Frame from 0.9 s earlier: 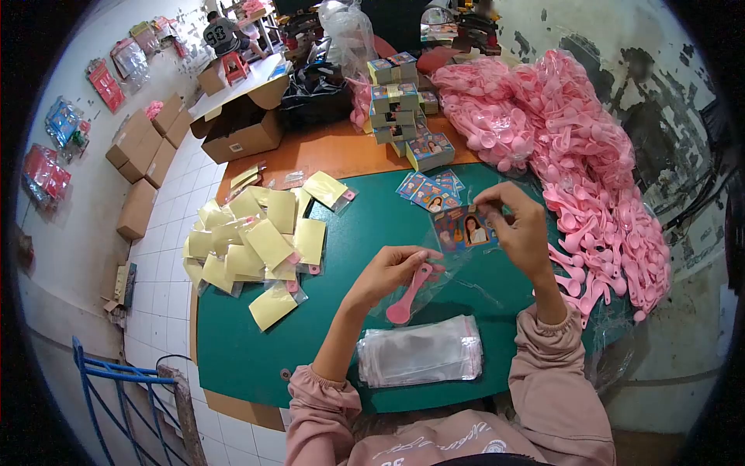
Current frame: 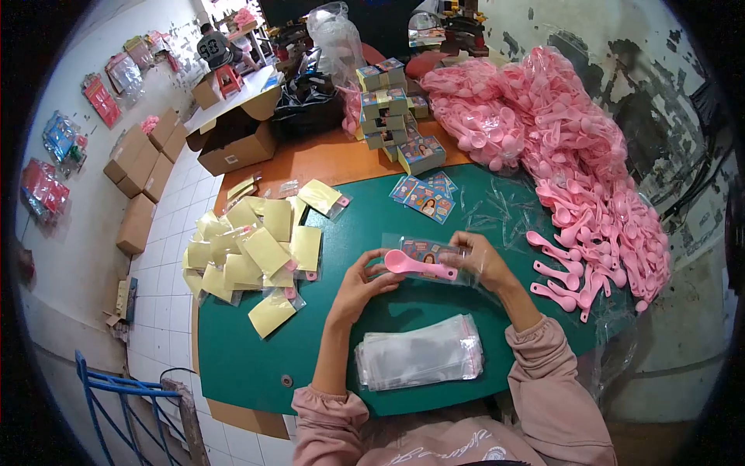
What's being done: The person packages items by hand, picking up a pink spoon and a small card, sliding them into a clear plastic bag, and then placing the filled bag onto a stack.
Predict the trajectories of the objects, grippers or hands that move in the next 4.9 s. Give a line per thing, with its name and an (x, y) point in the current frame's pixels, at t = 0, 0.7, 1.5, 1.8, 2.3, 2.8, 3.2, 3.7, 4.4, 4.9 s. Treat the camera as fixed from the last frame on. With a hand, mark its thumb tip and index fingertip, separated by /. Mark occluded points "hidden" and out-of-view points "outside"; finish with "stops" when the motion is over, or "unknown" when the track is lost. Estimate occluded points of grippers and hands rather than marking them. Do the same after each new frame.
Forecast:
pink plastic spoon: (419, 266) (411, 270) hidden hidden (404, 283) (410, 282) (410, 284) (420, 280) (421, 287) (347, 271)
picture card with yellow back: (431, 256) (410, 258) (394, 257) (394, 257) (392, 255) (396, 255) (395, 257) (401, 258) (400, 264) (320, 251)
clear plastic bag: (431, 261) (421, 266) (395, 268) (396, 266) (395, 269) (399, 269) (398, 270) (406, 268) (402, 268) (324, 255)
left hand: (392, 271)/(391, 254) (386, 262)/(388, 252) (389, 308)/(372, 273) (391, 304)/(381, 273) (388, 290)/(402, 284) (392, 294)/(409, 291) (392, 293)/(409, 292) (388, 296)/(398, 292) (398, 296)/(389, 290) (337, 287)/(320, 262)
right hand: (443, 261)/(443, 254) (444, 273)/(430, 260) (408, 320)/(403, 305) (401, 320)/(402, 310) (492, 225)/(497, 213) (429, 281)/(423, 268) (510, 207)/(508, 200) (424, 292)/(425, 284) (424, 283)/(429, 279) (498, 251)/(495, 234)

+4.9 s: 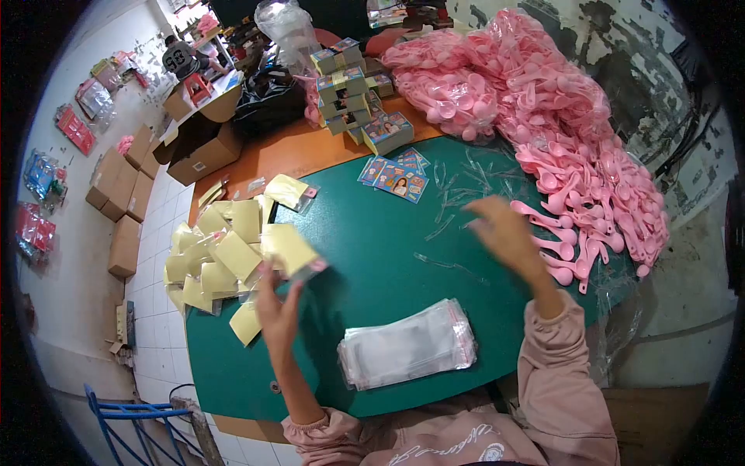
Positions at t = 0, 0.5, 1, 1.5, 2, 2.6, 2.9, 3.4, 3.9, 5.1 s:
pink plastic spoon: (317, 266) (282, 265) stops
picture card with yellow back: (289, 248) (261, 249) stops
clear plastic bag: (293, 252) (265, 253) stops
pink plastic spoon: (537, 216) (489, 191) (422, 257) (432, 262) (424, 235) (409, 250) (394, 216) (383, 212) (368, 243) (367, 288)
clear plastic bag: hidden (410, 334) (400, 286) (399, 277) (402, 278) (397, 273) (379, 243) (376, 244) (371, 251) (375, 278)
picture card with yellow back: (402, 183) (402, 183) (402, 183) (402, 183) (402, 183) (402, 183) (402, 183) (402, 183) (402, 183) (405, 219)
left hand: (309, 284)/(289, 260) (421, 314)/(419, 305) (383, 275)/(382, 271) (383, 268)/(388, 261) (384, 270)/(389, 256) (384, 262)/(390, 249) (363, 231)/(371, 219) (361, 234)/(368, 224) (358, 237)/(380, 239) (371, 238)/(389, 241)
right hand: (479, 226)/(474, 208) (494, 199)/(498, 192) (438, 262)/(423, 247) (446, 263)/(440, 255) (440, 220)/(443, 204) (423, 232)/(422, 214) (405, 187)/(401, 178) (396, 179)/(394, 167) (379, 204)/(380, 196) (421, 201)/(397, 192)

